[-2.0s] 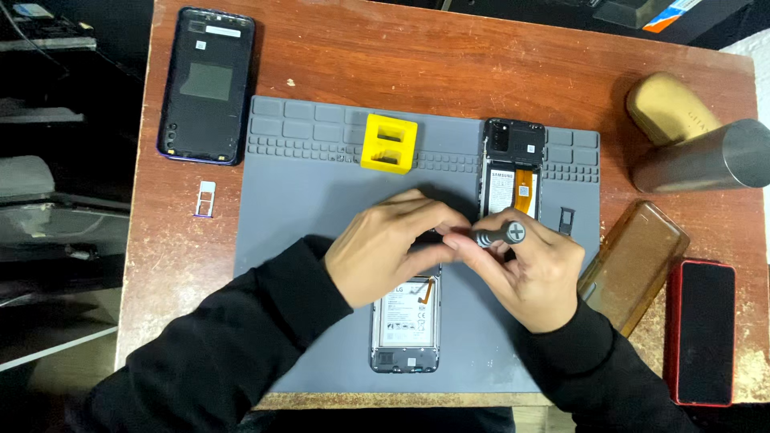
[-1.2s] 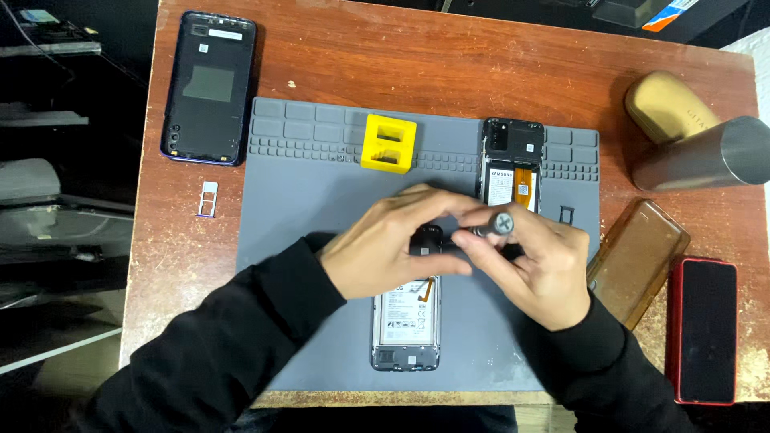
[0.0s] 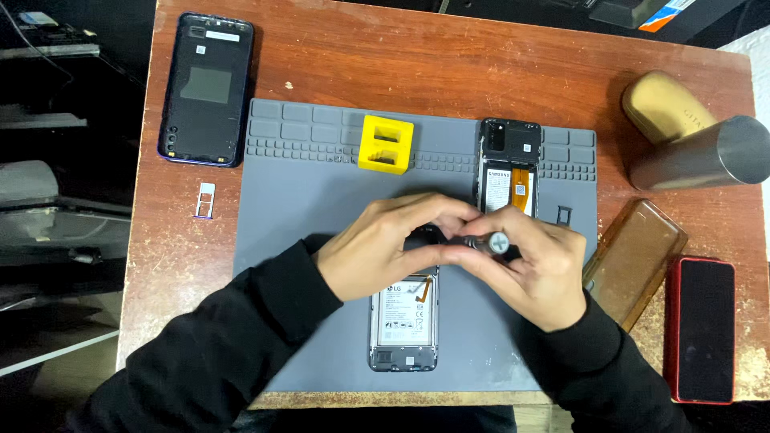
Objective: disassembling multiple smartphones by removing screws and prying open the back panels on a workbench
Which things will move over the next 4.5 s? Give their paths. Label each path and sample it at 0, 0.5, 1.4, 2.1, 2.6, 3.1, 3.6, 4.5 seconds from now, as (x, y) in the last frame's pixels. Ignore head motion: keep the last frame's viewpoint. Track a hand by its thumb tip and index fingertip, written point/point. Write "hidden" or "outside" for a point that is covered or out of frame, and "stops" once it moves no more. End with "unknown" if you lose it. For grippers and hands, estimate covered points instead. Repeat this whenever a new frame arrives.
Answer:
dark gray precision screwdriver: (476, 243) (478, 244) (467, 252) (477, 217) (461, 217) (477, 218) (502, 257) (494, 256)
left hand: (465, 257)/(474, 219) (460, 251)/(477, 217) (453, 256)/(468, 226) (405, 199)/(410, 187) (408, 201)/(411, 194) (410, 203)/(416, 198) (430, 258)/(431, 247) (432, 257)/(434, 249)
right hand: (459, 248)/(470, 233) (452, 242)/(449, 231) (439, 266)/(450, 240) (470, 219)/(462, 211) (455, 222)/(449, 210) (479, 217)/(470, 208) (506, 250)/(499, 248) (499, 246)/(491, 251)

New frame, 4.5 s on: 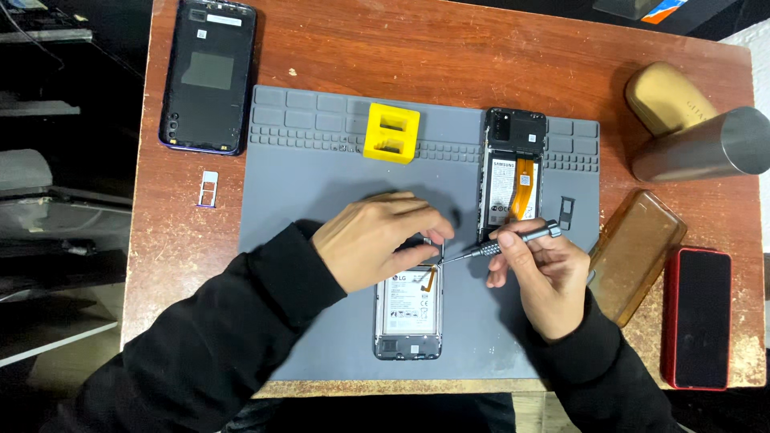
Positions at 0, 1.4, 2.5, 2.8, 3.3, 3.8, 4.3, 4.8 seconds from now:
dark gray precision screwdriver: (498, 245) (501, 270) (493, 286) (491, 267) (485, 265) (481, 257) (488, 260) (485, 267)
left hand: (438, 246)/(439, 238) (437, 247)/(439, 241) (440, 252)/(443, 249) (459, 279)/(458, 258) (466, 293)/(473, 251) (466, 282)/(473, 242) (457, 272)/(477, 240) (465, 304)/(485, 245)
right hand: (504, 236)/(495, 240) (497, 266)/(507, 255) (485, 277)/(537, 288) (466, 259)/(481, 256) (465, 256)/(477, 252) (463, 253)/(484, 250) (458, 271)/(478, 235) (463, 272)/(476, 259)

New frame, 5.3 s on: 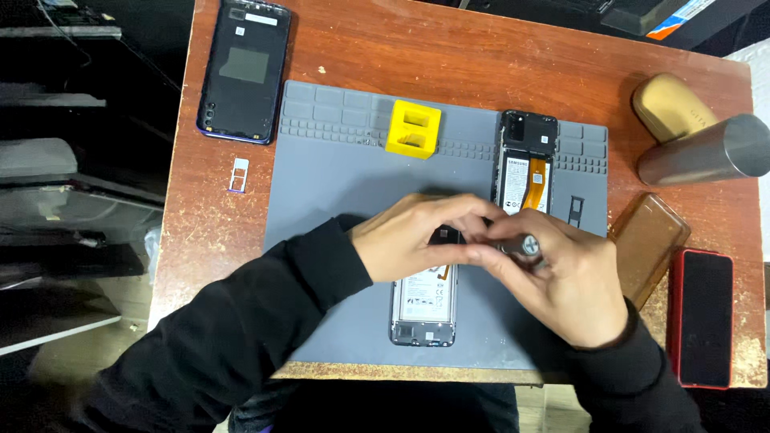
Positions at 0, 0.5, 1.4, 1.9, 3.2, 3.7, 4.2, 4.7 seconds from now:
dark gray precision screwdriver: (508, 247) (495, 253) (488, 197) (481, 194) (500, 209) (496, 238) stops
left hand: (485, 260)/(501, 224) (479, 272)/(496, 232) (429, 170)/(437, 160) (426, 173)/(433, 168) (424, 190)/(428, 185) (432, 246)/(436, 233) (430, 242)/(434, 232) (431, 247)/(426, 240)
right hand: (473, 257)/(496, 231) (474, 267)/(479, 249) (479, 202)/(476, 190) (475, 198)/(471, 187) (498, 209)/(493, 198) (490, 239)/(486, 230) stops

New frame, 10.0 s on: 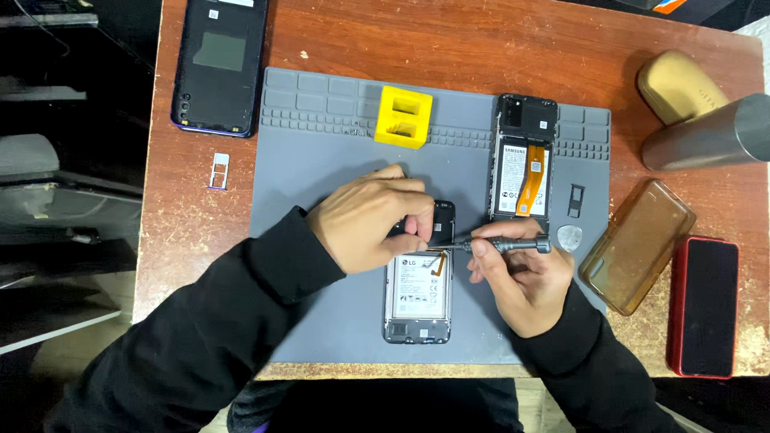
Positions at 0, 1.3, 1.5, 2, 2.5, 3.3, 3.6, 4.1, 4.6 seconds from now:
dark gray precision screwdriver: (486, 245) (485, 269) (485, 272) (479, 282) (476, 288) (469, 300) (463, 303) stops
left hand: (422, 245)/(414, 238) (418, 239)/(418, 235) (419, 239)/(419, 234) (418, 239)/(416, 235) (419, 239)/(415, 234) (413, 232)/(419, 239) stops
right hand: (480, 242)/(482, 233) (468, 260)/(471, 260) (465, 259)/(467, 259) (461, 269)/(459, 268) (458, 273)/(453, 275) (454, 286)/(450, 286) (451, 290)/(446, 290) (460, 290)/(443, 293) (448, 293)/(445, 289)

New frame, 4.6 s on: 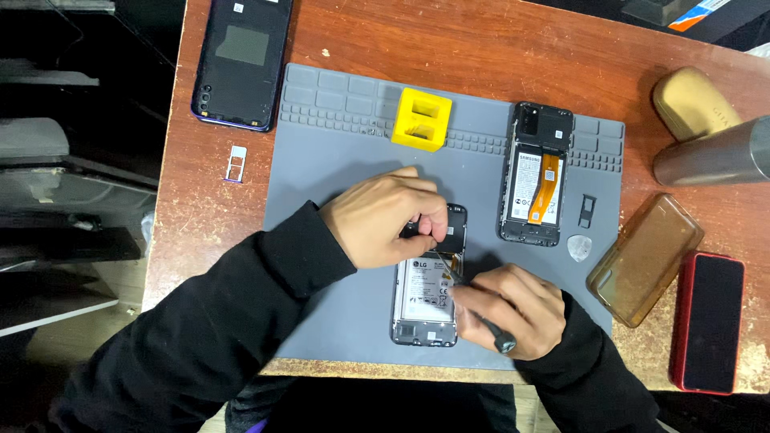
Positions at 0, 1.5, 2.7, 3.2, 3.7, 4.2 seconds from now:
dark gray precision screwdriver: (475, 309) (476, 236) (483, 240) (478, 256) (477, 245) (488, 225)
left hand: (423, 232)/(432, 239) (467, 261)/(471, 227) (467, 259)/(475, 222) (459, 268)/(468, 229) (459, 262)/(480, 216) (446, 200)/(457, 166)
right hand: (460, 296)/(458, 291) (469, 240)/(488, 239) (452, 246)/(474, 233) (448, 265)/(451, 236) (449, 258)/(466, 237) (459, 232)/(475, 229)

